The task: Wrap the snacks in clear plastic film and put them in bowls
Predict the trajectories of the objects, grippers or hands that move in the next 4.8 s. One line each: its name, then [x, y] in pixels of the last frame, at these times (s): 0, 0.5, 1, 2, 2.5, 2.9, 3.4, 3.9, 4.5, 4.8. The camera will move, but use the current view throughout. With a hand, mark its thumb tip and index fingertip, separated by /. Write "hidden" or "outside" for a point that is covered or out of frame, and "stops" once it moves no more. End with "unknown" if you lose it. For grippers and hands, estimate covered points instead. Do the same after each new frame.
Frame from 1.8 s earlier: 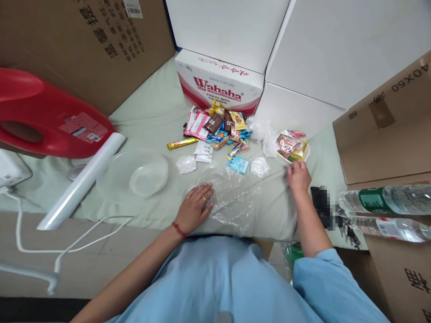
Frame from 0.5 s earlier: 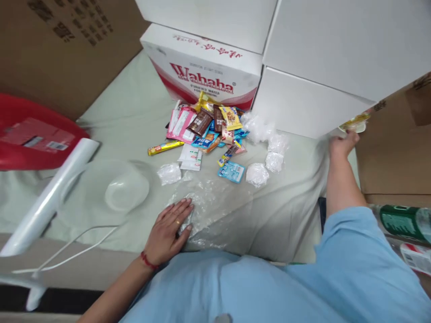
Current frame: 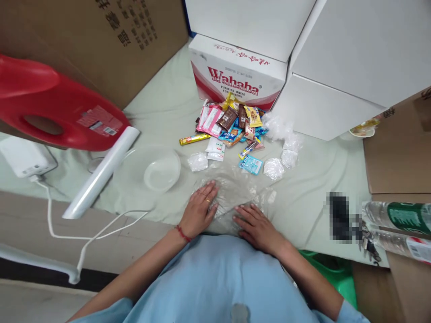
clear plastic film sheet: [230, 197] [226, 203] [224, 208] [237, 205] [225, 207] [239, 203] [224, 205] [218, 217] stops
orange cracker packet: hidden hidden hidden hidden hidden hidden hidden hidden [229, 182] [218, 195]
left hand: [216, 203]/[219, 188] [204, 193]/[206, 193] [203, 203]/[206, 193] [226, 206]/[223, 205] [181, 211]/[187, 204] [227, 188]/[231, 191] [220, 208]/[223, 185] [216, 224]/[222, 190] stops
right hand: [242, 231]/[233, 219] [266, 210]/[252, 203] [237, 221]/[229, 208] [216, 211]/[208, 197] [219, 211]/[203, 201] [215, 216]/[204, 207] [247, 222]/[238, 214] [233, 152]/[235, 153] [251, 187]/[250, 181] [247, 196]/[240, 187]

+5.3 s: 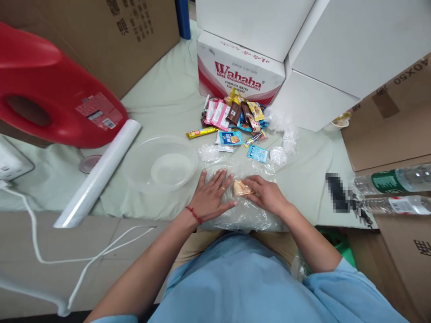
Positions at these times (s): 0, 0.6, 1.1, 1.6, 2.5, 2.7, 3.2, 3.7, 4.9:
clear plastic film sheet: [244, 197] [244, 197] [244, 197] [244, 197] [244, 197] [244, 197] [244, 196] [246, 184] [245, 186]
orange cracker packet: [242, 188] [251, 192] [251, 192] [251, 192] [251, 192] [251, 192] [251, 192] [251, 192] [243, 191]
slim yellow and dark snack bar: [255, 139] [255, 139] [253, 139] [245, 176] [235, 186] [242, 187] [245, 187] [245, 187] [240, 186]
left hand: [236, 202]/[234, 176] [233, 195]/[234, 178] [234, 197]/[235, 177] [235, 202]/[232, 175] [232, 202]/[228, 172] [214, 205]/[229, 186] [208, 212]/[212, 214] [209, 179]/[208, 169] [199, 166]/[207, 166]
right hand: [246, 195]/[241, 181] [256, 157]/[260, 146] [259, 138]/[254, 135] [255, 178]/[250, 172] [243, 197]/[237, 183] [257, 208]/[251, 193] [274, 221]/[269, 222] [274, 169]/[271, 168] [247, 200]/[236, 196]

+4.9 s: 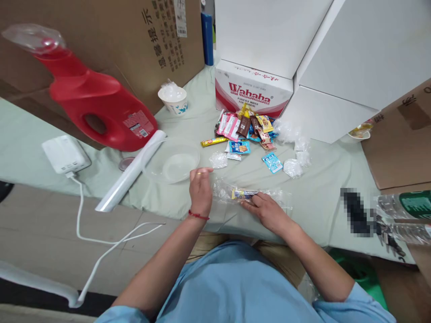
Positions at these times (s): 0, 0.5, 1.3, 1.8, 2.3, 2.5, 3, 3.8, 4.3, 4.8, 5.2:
clear plastic film sheet: [246, 193] [254, 194] [252, 191] [228, 196] [234, 191] [238, 186] [242, 191] [244, 195] [321, 173] [324, 153] [323, 155]
clear plastic bowl: [174, 163] [174, 163] [174, 163] [174, 163] [174, 163] [174, 164] [239, 199] [245, 198] [322, 174] [328, 155] [327, 154]
orange cracker packet: [244, 197] [246, 197] [253, 195] [244, 194] [236, 194] [239, 189] [245, 194] [246, 198] [323, 175] [326, 153] [325, 155]
slim yellow and dark snack bar: [244, 193] [245, 193] [250, 191] [241, 191] [232, 190] [237, 184] [240, 187] [242, 191] [317, 168] hidden hidden
left hand: [205, 170]/[213, 171] [233, 194]/[230, 199] [246, 211]/[254, 195] [235, 227]/[243, 224] [201, 192]/[199, 181] [187, 183]/[189, 176] [238, 222]/[243, 221] [216, 212]/[221, 201] [210, 200]/[212, 195] [209, 201]/[213, 195] [206, 184]/[208, 181]
right hand: [249, 207]/[239, 202] [245, 206]/[237, 205] [269, 189]/[271, 193] [225, 196]/[230, 195] [237, 199]/[228, 190] [245, 192]/[236, 183] [249, 186]/[242, 184] [261, 181]/[262, 175] [343, 183]/[342, 183] [331, 165]/[329, 165] [285, 174]/[281, 174]

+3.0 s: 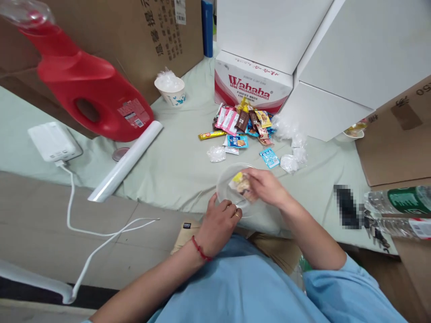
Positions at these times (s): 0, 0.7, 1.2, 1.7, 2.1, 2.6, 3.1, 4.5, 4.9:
clear plastic film sheet: [241, 184] [243, 188] [318, 169] [321, 151] stops
clear plastic film sheet: [216, 154] [216, 154] [216, 154] [216, 154] [216, 154] [239, 168] [245, 187] [251, 194] [257, 190]
clear plastic bowl: [238, 190] [245, 191] [319, 171] [325, 152] stops
orange cracker packet: [243, 187] [245, 190] [320, 171] [323, 151] stops
slim yellow and dark snack bar: [239, 179] [240, 184] [314, 164] hidden hidden hidden hidden hidden hidden
left hand: [236, 214]/[240, 214] [215, 203]/[220, 193] [208, 192]/[211, 187] [207, 194]/[212, 187] [204, 176]/[207, 173] [232, 169]/[232, 171] [244, 192]/[244, 192] [232, 185]/[227, 183] [256, 197]/[252, 196]
right hand: [248, 179]/[240, 178] [259, 175]/[260, 170] [338, 180]/[338, 179] [327, 162]/[326, 162] [283, 169]/[279, 169] [272, 193]/[269, 193] [248, 189]/[247, 191] [270, 193]/[270, 196] [266, 192]/[266, 194]

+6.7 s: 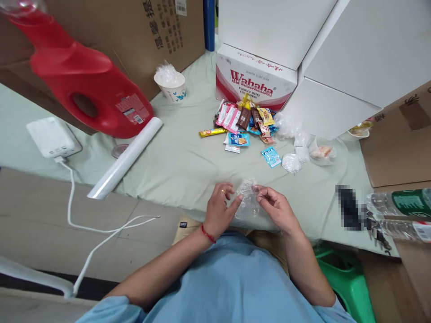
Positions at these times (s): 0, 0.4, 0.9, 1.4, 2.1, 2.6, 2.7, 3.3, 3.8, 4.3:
clear plastic film sheet: [247, 197] [252, 191] [244, 192] [238, 197] [245, 175] [244, 183] [242, 182] [252, 185] [246, 186] [245, 189]
left hand: [243, 197]/[237, 194] [244, 181]/[238, 184] [214, 194]/[206, 197] [222, 230]/[221, 228] [224, 162]/[224, 173] [217, 162]/[220, 172] [216, 163]/[217, 174] [231, 175]/[236, 169] [227, 183]/[230, 169] [225, 185]/[229, 170]
right hand: [257, 197]/[258, 201] [266, 194]/[266, 197] [281, 201]/[278, 197] [249, 185]/[248, 184] [273, 172]/[271, 174] [274, 178]/[272, 178] [274, 172]/[273, 175] [280, 175]/[277, 178] [277, 192]/[270, 189] [261, 131]/[266, 127]

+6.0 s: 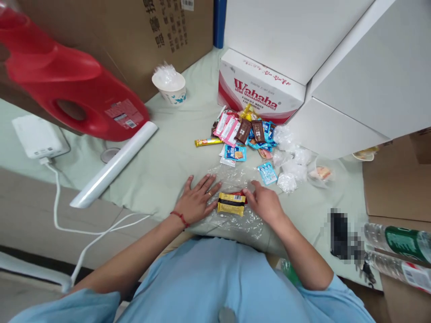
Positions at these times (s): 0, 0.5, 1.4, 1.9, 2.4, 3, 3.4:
clear plastic film sheet: [236, 208] [236, 208] [236, 208] [231, 204] [237, 191] [232, 186] [235, 187]
yellow and red-brown snack packets: [232, 203] [234, 201] [230, 192] [233, 194] [233, 194] [228, 189] [228, 190]
left hand: [216, 201]/[223, 185] [218, 201]/[223, 185] [217, 202]/[223, 184] [195, 222]/[207, 215] [213, 179]/[210, 181] [202, 164]/[202, 166] [214, 174]/[205, 182]
right hand: [245, 192]/[249, 186] [238, 209]/[232, 190] [234, 201]/[232, 183] [251, 239]/[246, 233] [264, 192]/[262, 194] [229, 195]/[222, 189] [230, 195]/[224, 190]

